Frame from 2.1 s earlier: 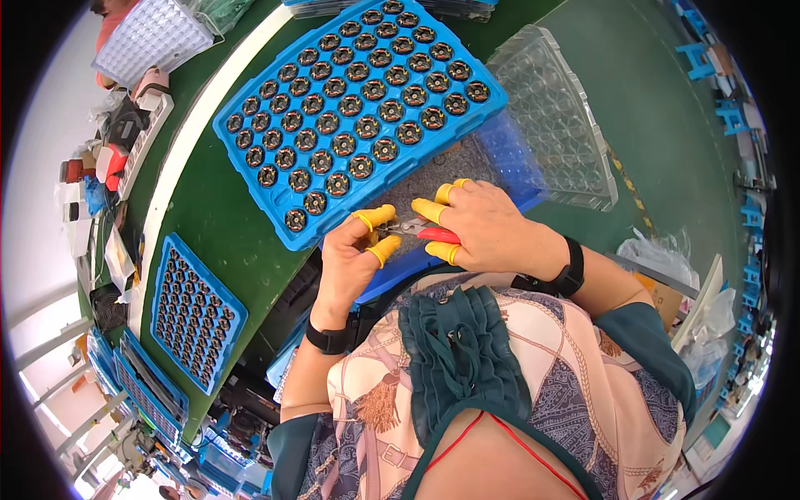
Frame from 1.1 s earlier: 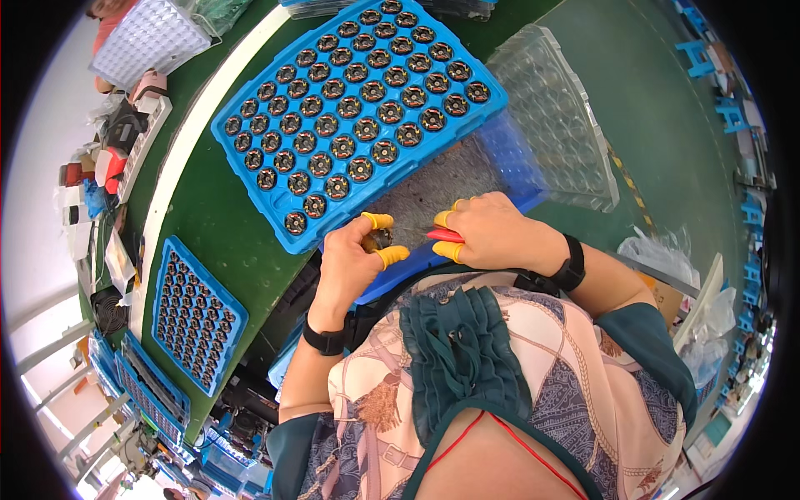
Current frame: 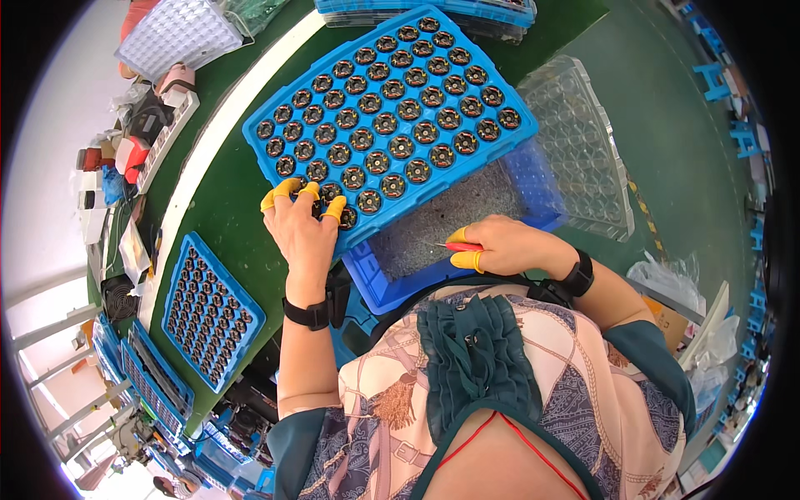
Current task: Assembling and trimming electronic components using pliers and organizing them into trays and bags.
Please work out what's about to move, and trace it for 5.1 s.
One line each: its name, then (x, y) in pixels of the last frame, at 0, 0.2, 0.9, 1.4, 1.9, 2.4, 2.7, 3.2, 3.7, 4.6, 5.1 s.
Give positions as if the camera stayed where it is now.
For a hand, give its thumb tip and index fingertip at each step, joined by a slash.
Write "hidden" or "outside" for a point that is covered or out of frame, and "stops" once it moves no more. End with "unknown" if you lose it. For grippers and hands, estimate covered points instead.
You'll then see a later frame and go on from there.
round black coil component: (330, 192) (330, 198) (407, 231) (413, 244) (413, 237) (409, 237) (414, 244) (408, 251) (412, 258) stops
left hand: (329, 205)/(312, 190) (341, 205)/(321, 191) (415, 244)/(404, 208) (417, 248)/(422, 225) (415, 244)/(413, 220) (416, 248)/(407, 214) (425, 257)/(419, 223) (426, 260)/(422, 230) (425, 268)/(427, 243) stops
right hand: (455, 261)/(454, 248) (455, 257)/(457, 254) (455, 253)/(444, 265) (460, 258)/(453, 274) (449, 261)/(465, 259) (461, 264)/(459, 233) (461, 264)/(456, 226) (464, 269)/(456, 232) (465, 275)/(454, 242) stops

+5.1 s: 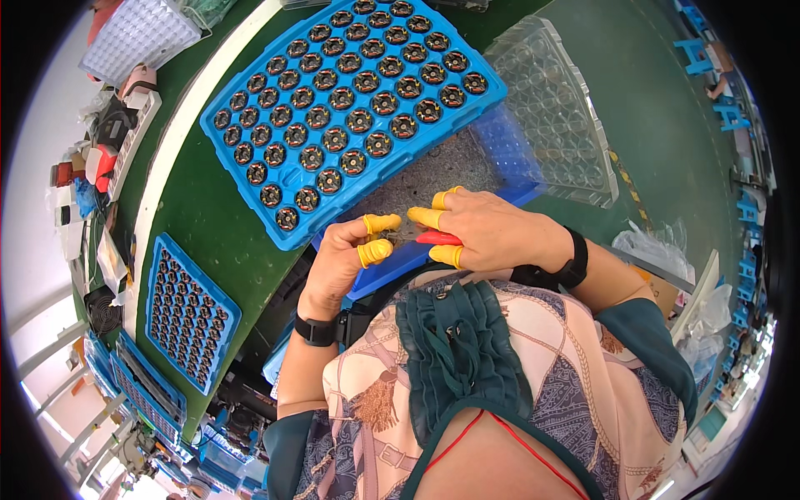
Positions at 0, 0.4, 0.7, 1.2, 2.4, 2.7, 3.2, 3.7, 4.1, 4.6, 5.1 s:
red-handled pliers: (430, 237) (429, 236) (425, 231) (422, 230) (448, 221) (432, 217) (430, 185) (389, 136) (374, 94) (371, 99) (366, 111)
round black coil component: (379, 236) (379, 237) (385, 236) (374, 234) (279, 182) (282, 181) (288, 180) (294, 179) stops
left hand: (392, 249)/(395, 222) (397, 257)/(399, 223) (386, 241)/(393, 218) (402, 249)/(393, 216) (296, 180)/(280, 170) (293, 176)/(284, 172) (297, 170)/(289, 171) (282, 233)/(271, 234) (243, 299)/(233, 302) (225, 337)/(217, 341) (131, 288)/(131, 281)
right hand: (439, 254)/(418, 216) (441, 248)/(427, 221) (438, 246)/(422, 216) (435, 240)/(427, 213) (459, 237)/(452, 217) (439, 233)/(434, 216) (436, 205)/(425, 177) (395, 156)/(377, 107) (381, 96)/(381, 54) (391, 88)/(391, 59) (391, 91)/(389, 60)

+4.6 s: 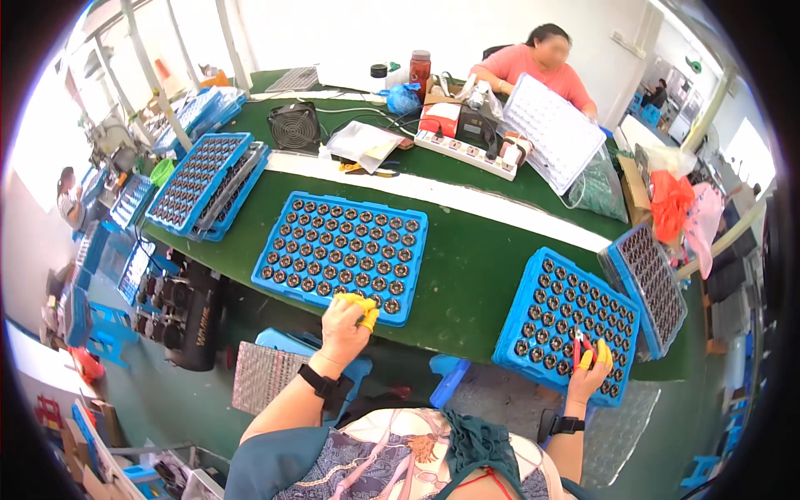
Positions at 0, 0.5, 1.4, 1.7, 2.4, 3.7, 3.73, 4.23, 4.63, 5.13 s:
small zip bag with yellow note: (364, 144) (364, 144) (412, 130) (435, 176) (435, 176) (441, 177) (439, 176) (378, 141) (367, 137) (367, 137)
light blue face mask: hidden hidden (360, 143) (360, 143) (378, 151) (371, 160) (371, 160) hidden hidden hidden
left hand: (374, 311)/(370, 304) (359, 178)/(359, 174) (406, 151)/(411, 148) (424, 184)/(428, 190) (363, 163)/(365, 160) (426, 186)/(422, 171) (425, 184)/(421, 169) (365, 151)/(353, 136) (368, 180)/(353, 159) (399, 254)/(397, 232)
right hand: (587, 352)/(601, 341) (592, 354)/(606, 343) (468, 292)/(480, 270) (471, 293)/(480, 275) (474, 295)/(482, 279) (481, 296)/(486, 281) (481, 296)/(486, 282) (477, 291)/(483, 278) (472, 289)/(476, 274) (480, 282)/(485, 268)

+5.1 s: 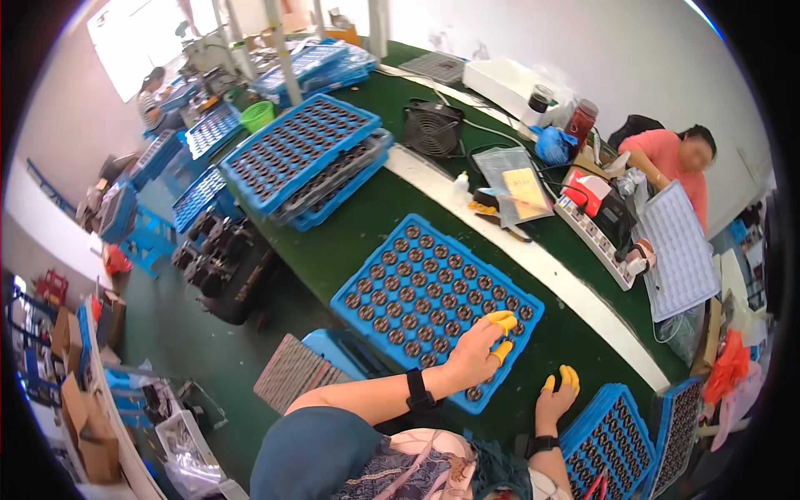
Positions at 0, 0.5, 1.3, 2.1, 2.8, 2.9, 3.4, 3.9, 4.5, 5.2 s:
large clear plastic bag: (194, 475) (194, 475) (190, 478) (211, 497) (186, 476) (181, 474) (247, 452) (368, 486) (411, 483) (390, 490)
left hand: (504, 346)/(513, 323) (342, 456)/(342, 445) (214, 477)/(209, 483) outside (194, 497)/(191, 490) (194, 493)/(189, 484) outside/(254, 495) outside/(335, 497) (363, 474)/(361, 462) (397, 493)/(391, 499)
right hand: (551, 380)/(562, 369) (566, 342)/(576, 332) (449, 427)/(447, 409) (371, 430)/(369, 418) (344, 461)/(343, 450) (347, 465)/(347, 454) (321, 479)/(321, 462) outside/(380, 498) (414, 494)/(415, 494) (406, 497)/outside

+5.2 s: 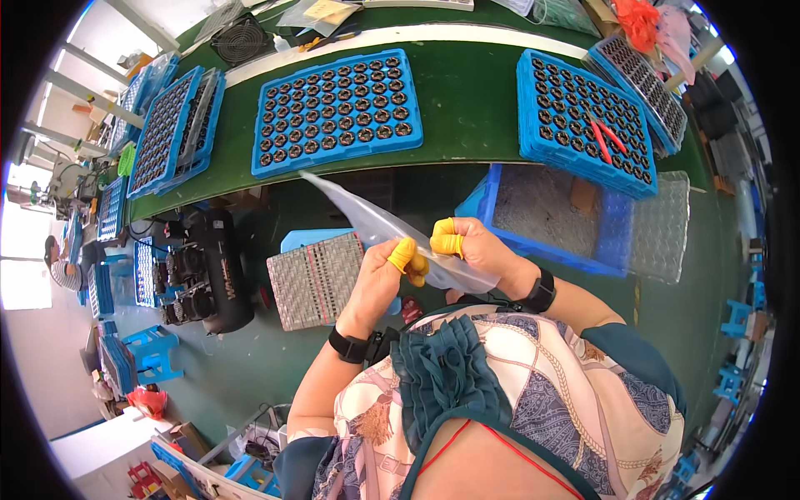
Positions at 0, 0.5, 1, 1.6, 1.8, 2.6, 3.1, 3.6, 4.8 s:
large clear plastic bag: (398, 237) (395, 227) (433, 221) (430, 215) (433, 212) (458, 227) (424, 241) (389, 260) (361, 307)
left hand: (411, 242)/(423, 264) (436, 261)/(440, 273) (440, 254)/(447, 272) (367, 260)/(366, 268) (373, 258)/(374, 265) (485, 269)/(480, 267) (504, 303)/(491, 297) (283, 277)/(308, 250) (322, 337)/(327, 326)
right hand: (429, 244)/(431, 255) (432, 257)/(436, 268) (444, 240)/(441, 256) (503, 202)/(514, 209) (503, 204)/(514, 214) (449, 233)/(441, 214) (408, 218)/(422, 182) (408, 291)/(371, 219) (355, 300)/(336, 287)

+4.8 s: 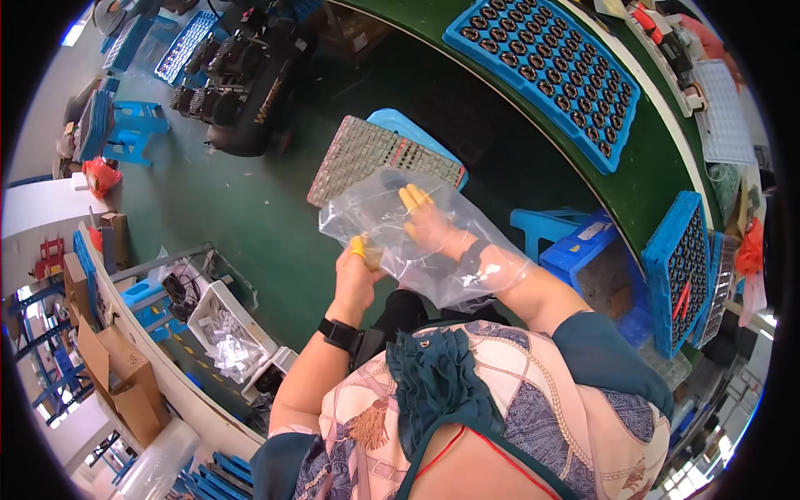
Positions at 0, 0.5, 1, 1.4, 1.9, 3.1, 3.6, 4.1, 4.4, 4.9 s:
large clear plastic bag: (415, 237) (397, 215) (438, 156) (491, 197) (552, 257) (674, 201) (673, 156) (635, 115) (595, 56) outside
flat black device: hidden hidden (377, 135) (427, 132) (476, 177) hidden (684, 207) (635, 159) (640, 155) (642, 163)
left hand: (357, 240)/(368, 231) (421, 223)/(442, 225) (496, 224)/(513, 213) (433, 233)/(444, 197) (492, 195)/(486, 153) (634, 130)/(634, 136) (623, 83)/(618, 78) (586, 35)/(589, 48) outside outside
right hand: (408, 224)/(400, 197) (380, 202)/(375, 185) (449, 147)/(416, 137) (443, 108)/(411, 88) (549, 223)/(516, 194) (707, 235)/(691, 199) (705, 208)/(688, 177) (656, 156)/(634, 140) (646, 160)/(630, 140) (635, 173)/(649, 162)

